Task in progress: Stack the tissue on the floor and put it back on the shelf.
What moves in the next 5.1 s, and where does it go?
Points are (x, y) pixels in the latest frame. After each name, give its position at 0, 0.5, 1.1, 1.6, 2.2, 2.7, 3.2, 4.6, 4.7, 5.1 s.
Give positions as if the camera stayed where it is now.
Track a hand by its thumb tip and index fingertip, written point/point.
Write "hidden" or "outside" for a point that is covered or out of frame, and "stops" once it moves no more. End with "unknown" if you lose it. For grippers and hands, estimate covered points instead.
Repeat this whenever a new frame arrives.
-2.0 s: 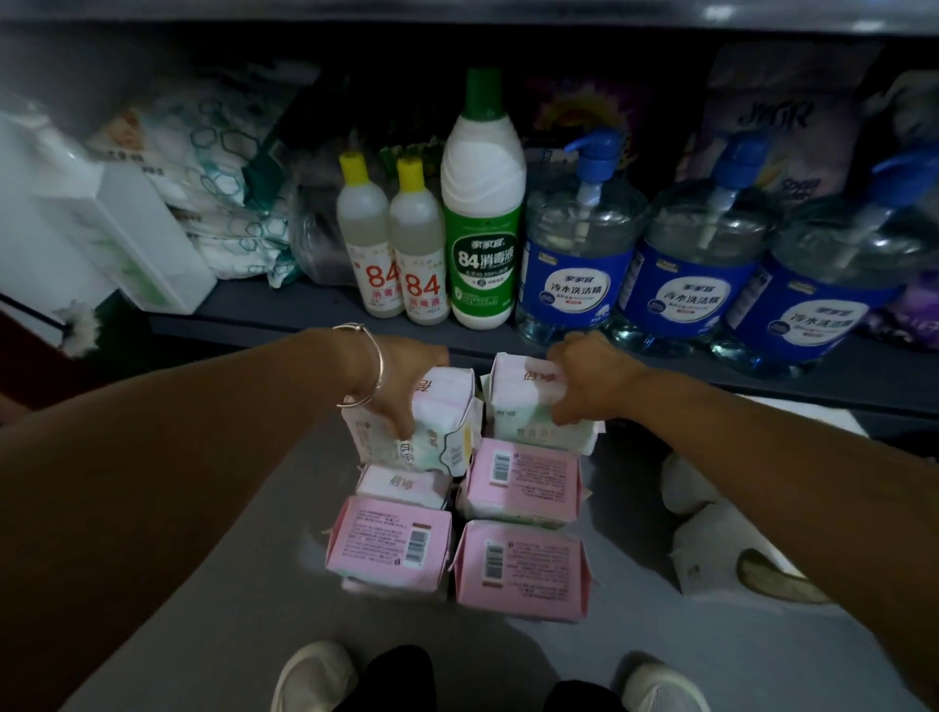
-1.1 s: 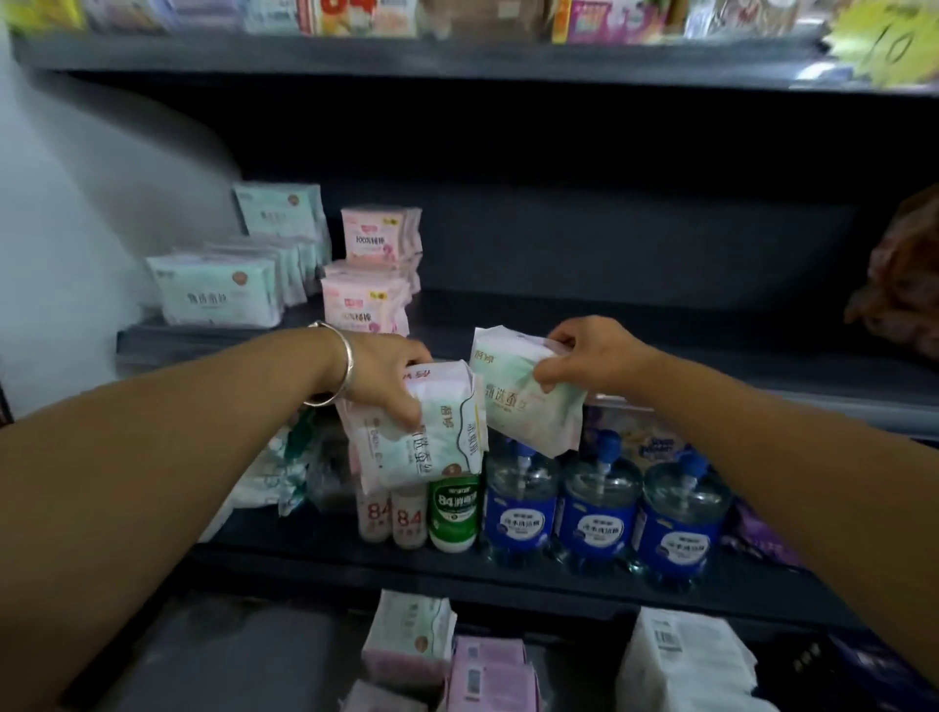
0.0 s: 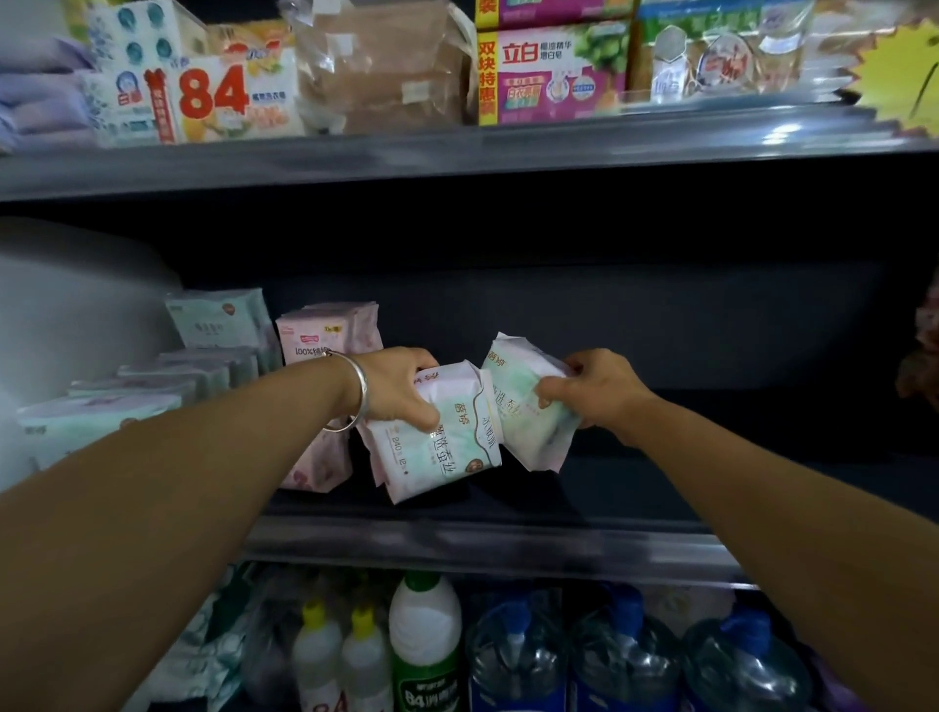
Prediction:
mint and white tissue pack: (436, 433) (435, 402) (426, 404) (427, 405) (421, 393) (421, 397) (437, 400) (453, 387) (448, 383) (470, 390)
mint and white tissue pack: (530, 401) (512, 367) (498, 363) (506, 368) (508, 364) (487, 368) (486, 376) (490, 352) stops
left hand: (435, 425)/(442, 384) (436, 403)/(444, 358) (426, 412)/(434, 361) (443, 388)/(417, 345) (436, 357)/(400, 322) (437, 383)/(413, 352) (440, 397)/(449, 365) (472, 366)/(438, 357) (473, 362)/(419, 346) (450, 316)/(457, 352)
right hand: (539, 396)/(549, 388) (520, 366)/(531, 352) (505, 367)/(523, 351) (512, 366)/(534, 342) (519, 364)/(529, 354) (494, 360)/(500, 345) (481, 387)/(479, 351) (493, 380)/(491, 377) (470, 397)/(471, 382) (447, 393)/(473, 374)

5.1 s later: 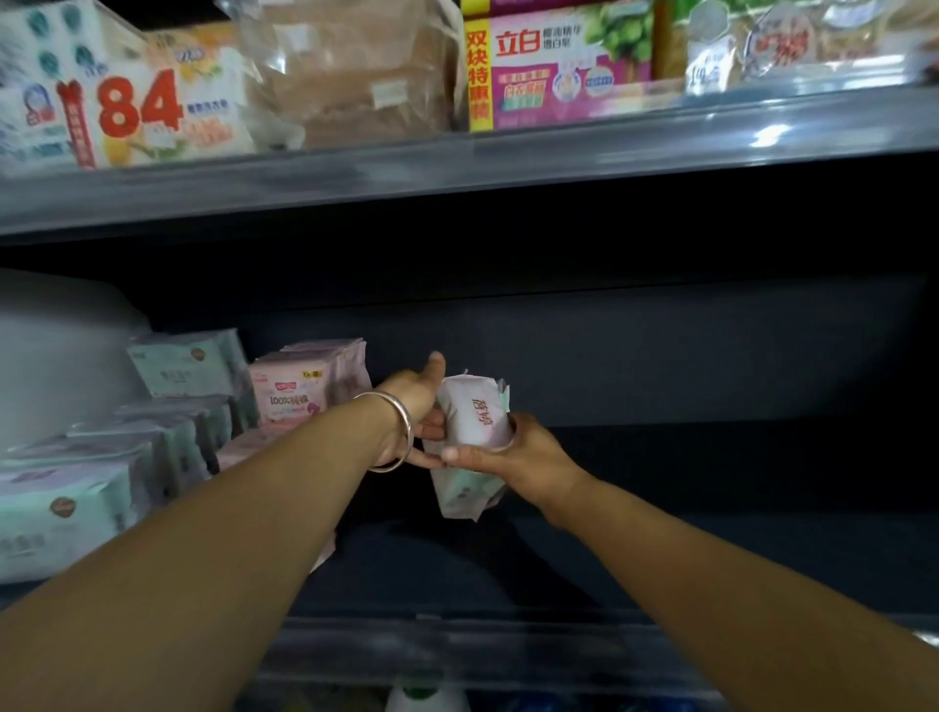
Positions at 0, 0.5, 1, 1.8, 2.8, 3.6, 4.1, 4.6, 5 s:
mint and white tissue pack: (471, 445) (483, 428) (460, 450) (462, 420) stops
left hand: (444, 358)/(454, 399) (414, 423)/(423, 419) (411, 470)/(415, 470) (409, 515)/(421, 488) outside outside outside outside outside
right hand: (444, 453)/(474, 425) (496, 421)/(498, 399) (464, 451)/(455, 404) (472, 510)/(462, 471) outside outside outside outside outside/(586, 685)

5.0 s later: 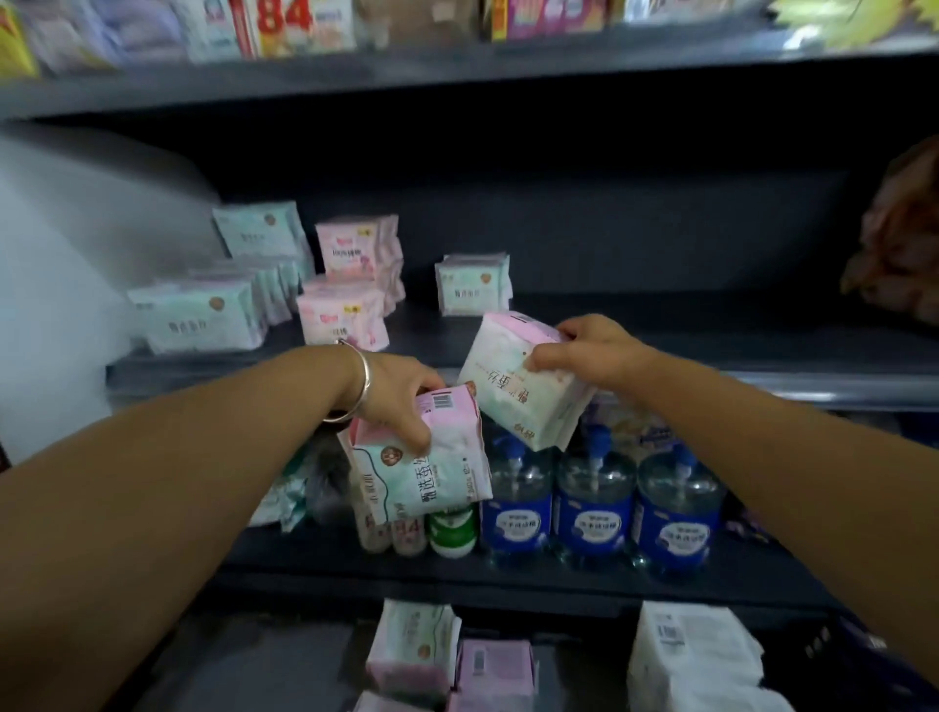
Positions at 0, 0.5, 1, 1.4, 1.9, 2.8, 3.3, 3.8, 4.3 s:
mint tissue pack with pink base: (525, 380) (546, 275) (543, 245) (550, 221) (539, 239) (546, 254) (540, 275) (529, 266) (535, 245)
mint tissue pack with pink base: (421, 454) (459, 320) (466, 293) (475, 285) (462, 289) (463, 297) (486, 297) (486, 296) (495, 296)
left hand: (429, 443)/(443, 414) (461, 318)/(474, 294) (471, 292)/(483, 272) (477, 284)/(508, 242) (465, 288)/(493, 243) (468, 296)/(489, 263) (489, 295)/(507, 274) (488, 293)/(505, 274) (500, 295)/(509, 266)
right hand: (526, 357)/(536, 350) (546, 262)/(557, 267) (550, 228)/(570, 243) (561, 212)/(585, 229) (546, 224)/(555, 240) (551, 281)/(564, 261) (545, 299)/(574, 255) (547, 278)/(534, 244) (525, 250)/(526, 251)

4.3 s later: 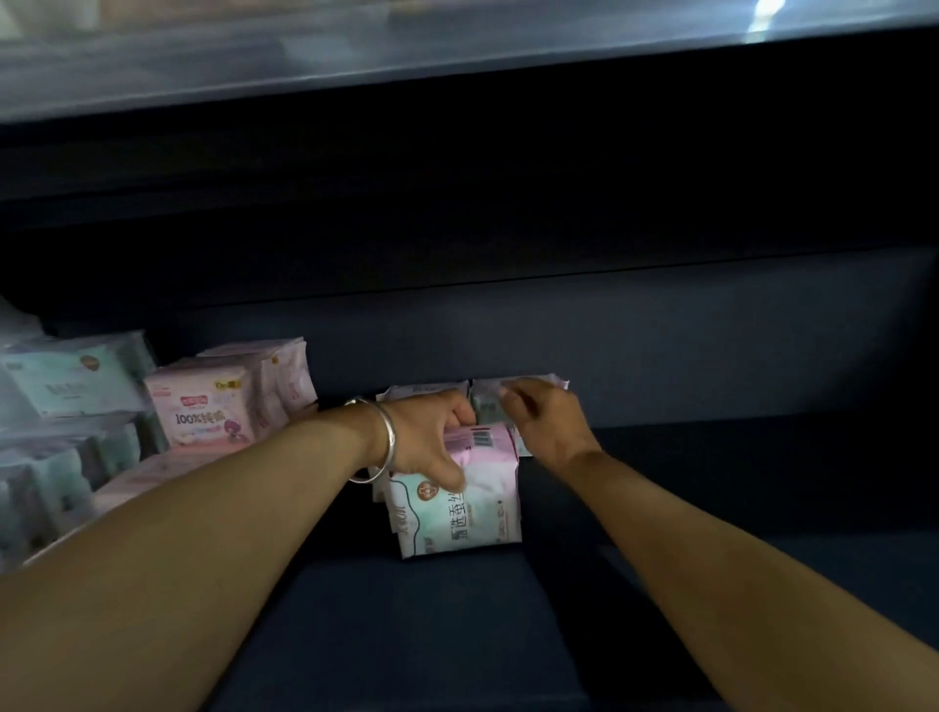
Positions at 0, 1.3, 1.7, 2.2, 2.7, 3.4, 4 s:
mint tissue pack with pink base: (455, 492) (508, 478) (527, 457) (517, 450) (525, 501) stops
left hand: (464, 489)/(476, 423) (471, 480)/(473, 403) (448, 485)/(466, 472) (437, 490)/(462, 484) (434, 596)/(434, 542) outside outside
right hand: (501, 395)/(501, 390) (530, 468)/(535, 411) (532, 455)/(533, 404) (528, 440)/(527, 389) (519, 587)/(499, 530) unknown

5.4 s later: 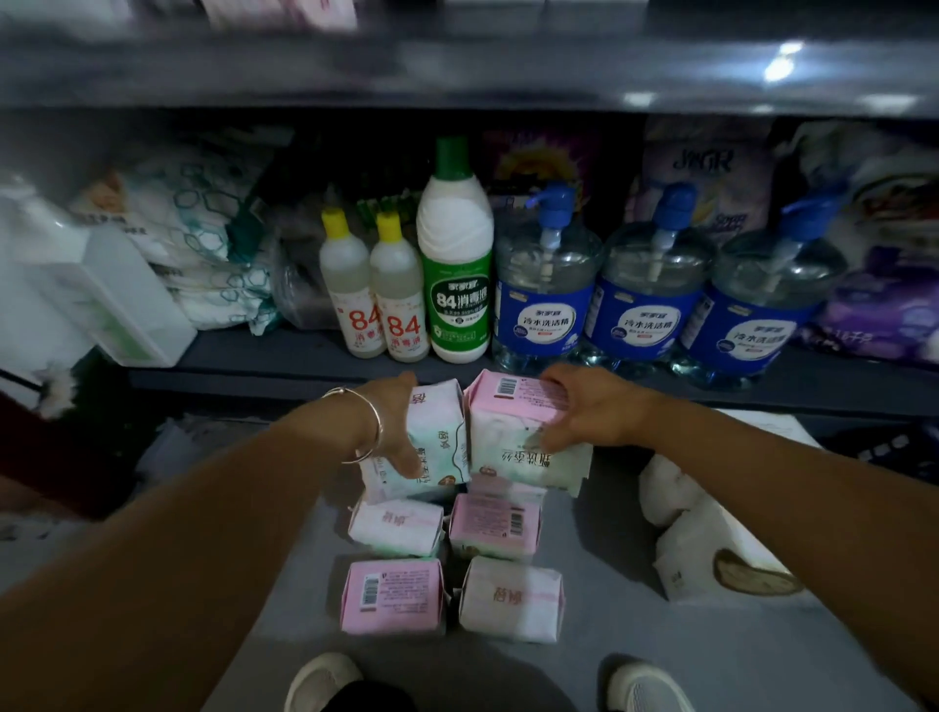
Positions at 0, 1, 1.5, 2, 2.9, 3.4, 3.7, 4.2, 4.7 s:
mint tissue pack with pink base: (528, 430) outside outside outside outside outside outside outside outside
mint tissue pack with pink base: (421, 437) outside outside outside outside outside outside outside outside
left hand: (419, 474)/(415, 396) outside outside outside outside outside outside outside outside
right hand: (531, 444)/(531, 386) outside outside outside outside outside outside outside outside

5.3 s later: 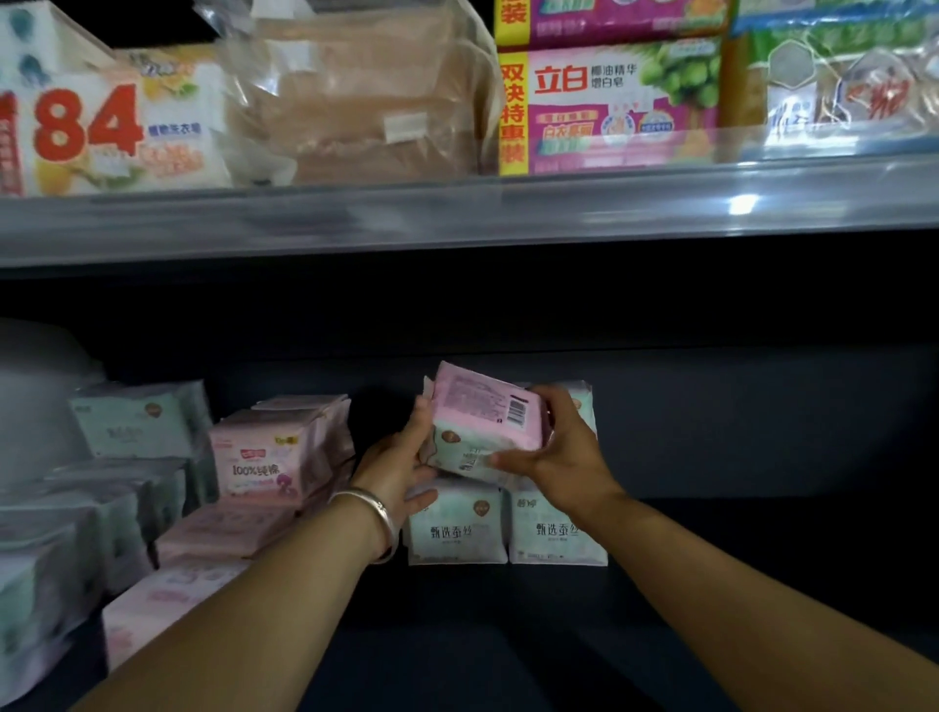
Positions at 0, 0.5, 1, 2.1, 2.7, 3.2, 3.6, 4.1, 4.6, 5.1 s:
mint tissue pack with pink base: (484, 426) (455, 438) (446, 454) (457, 422) stops
left hand: (429, 401)/(440, 421) (434, 455)/(438, 425) (439, 457)/(438, 433) (445, 457)/(400, 409) (451, 679)/(447, 623) outside unknown
right hand: (488, 464)/(513, 399) (503, 425)/(491, 410) (505, 463)/(501, 445) (519, 542)/(501, 539) outside/(538, 671) outside unknown

